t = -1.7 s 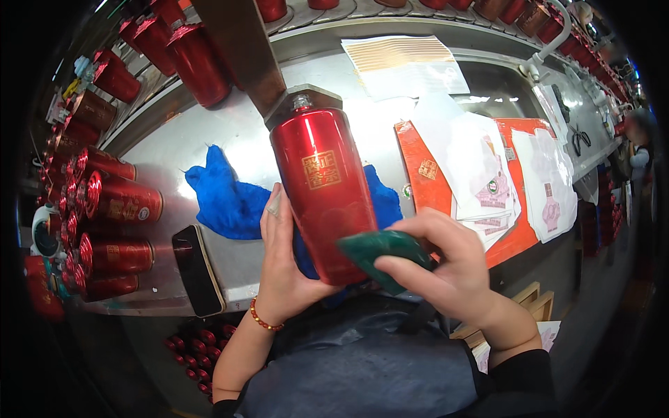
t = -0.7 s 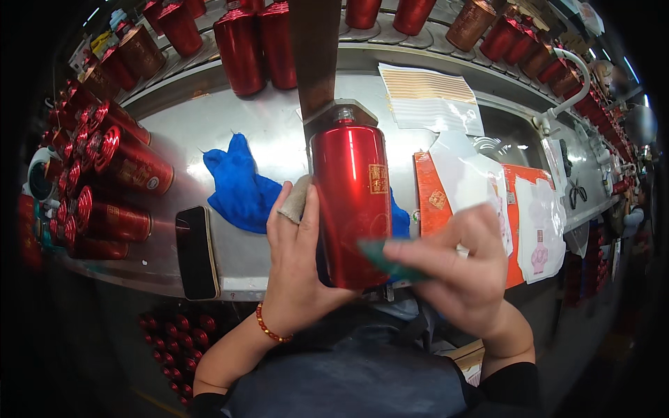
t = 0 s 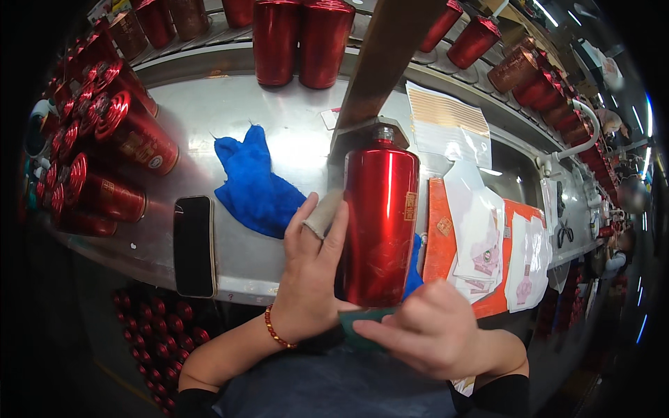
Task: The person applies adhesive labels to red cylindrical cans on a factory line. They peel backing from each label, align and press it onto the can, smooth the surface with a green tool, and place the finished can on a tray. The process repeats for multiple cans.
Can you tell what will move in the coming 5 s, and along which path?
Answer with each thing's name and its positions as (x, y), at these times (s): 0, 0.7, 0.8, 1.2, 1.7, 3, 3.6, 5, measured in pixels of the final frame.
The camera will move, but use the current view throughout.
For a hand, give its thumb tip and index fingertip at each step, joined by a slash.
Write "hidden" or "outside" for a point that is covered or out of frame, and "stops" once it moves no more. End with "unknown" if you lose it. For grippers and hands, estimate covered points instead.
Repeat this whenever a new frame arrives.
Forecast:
red bottle with gold lettering: (378, 222) (370, 219) (368, 220) (358, 225) (378, 220) (377, 218) (370, 219) (379, 220)
green scraper: (364, 326) (393, 301) (427, 193) (440, 203) (458, 225) (455, 238) (447, 199) (421, 183)
left hand: (372, 293)/(346, 200) (363, 300)/(335, 201) (361, 301)/(334, 201) (354, 306)/(325, 208) (362, 224)/(330, 155) (346, 218)/(331, 151) (342, 197)/(327, 149) (321, 227)/(313, 166)
right hand: (397, 330)/(374, 309) (401, 301)/(394, 281) (421, 209)/(419, 186) (429, 224)/(429, 198) (444, 238)/(453, 216) (445, 248)/(454, 227) (454, 192)/(436, 166) (423, 189)/(427, 165)

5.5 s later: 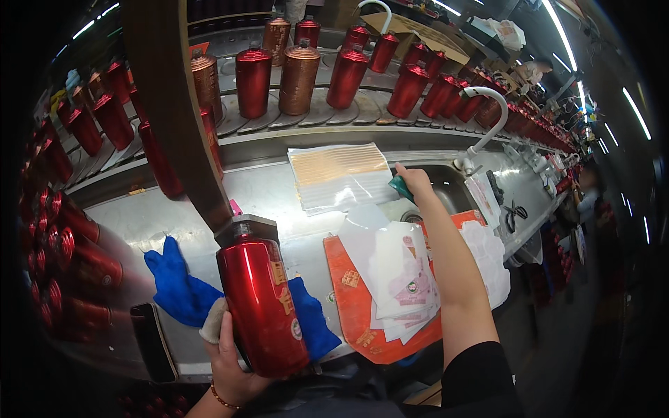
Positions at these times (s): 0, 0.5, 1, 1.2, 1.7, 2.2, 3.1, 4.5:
red bottle with gold lettering: (261, 303) (266, 301) (261, 290) (261, 290) (261, 290) (261, 290) (261, 290) (250, 285)
green scraper: (400, 187) (398, 200) (442, 390) (442, 357) (328, 406) (315, 395) (306, 387) (319, 374)
thin gold label strip: hidden (367, 170) (355, 389) (334, 369) (279, 379) (264, 364) stops
left hand: (291, 370)/(226, 313) (291, 390)/(259, 343) outside/(307, 411) (261, 403)/(265, 397) (268, 390)/(266, 379) (244, 371)/(237, 370) (215, 361)/(204, 349) (257, 360)/(197, 293)
right hand: (392, 164)/(394, 178) (385, 169)/(389, 167) (423, 351)/(423, 346) (421, 321)/(414, 313) (293, 383)/(288, 372) (282, 364)/(296, 360) (276, 354)/(293, 351) (286, 349)/(300, 347)

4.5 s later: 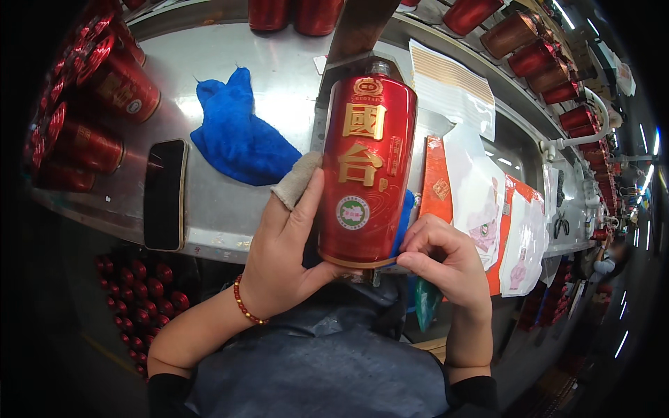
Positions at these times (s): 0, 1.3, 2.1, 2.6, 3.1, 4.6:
red bottle with gold lettering: (367, 167) (368, 168) (363, 164) (360, 164) (356, 167) (342, 163)
green scraper: (425, 300) (423, 296) (421, 294) (433, 295) (420, 297) (409, 295)
thin gold label strip: (361, 264) (362, 265) (365, 263) (370, 266) (360, 268) (345, 264)
left hand: (352, 262)/(322, 165) (345, 277)/(334, 221) (343, 293)/(363, 282) (351, 248)/(368, 197) (331, 285)/(339, 262) (351, 259)/(303, 154)
right hand: (397, 261)/(410, 263) (391, 262)/(402, 260) (386, 258)/(397, 255) (401, 261)/(409, 259) (387, 260)/(394, 256) (374, 258)/(381, 189)

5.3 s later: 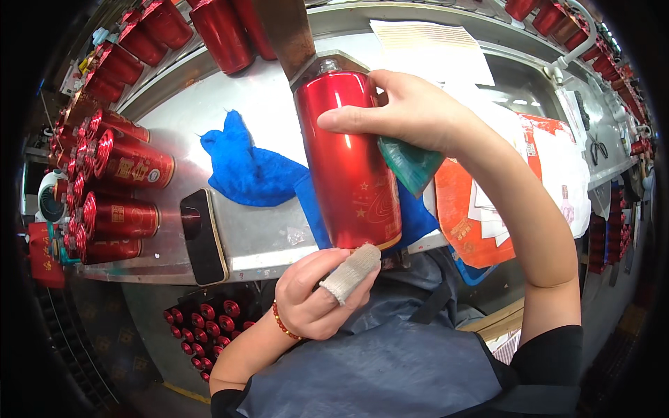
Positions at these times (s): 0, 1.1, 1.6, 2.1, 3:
green scraper: (411, 164) (426, 136) (410, 153) (406, 159) (403, 151)
thin gold label strip: (385, 245) (379, 245) (380, 245) (379, 244) (368, 243)
left hand: (358, 275)/(371, 266) (340, 278)/(360, 267) (343, 280)/(361, 267) (337, 280)/(359, 268) (367, 277)/(386, 263)
right hand: (323, 129)/(351, 102) (362, 104)/(352, 121) (328, 116)/(344, 108) (323, 127)/(350, 108) (316, 124)/(347, 110)

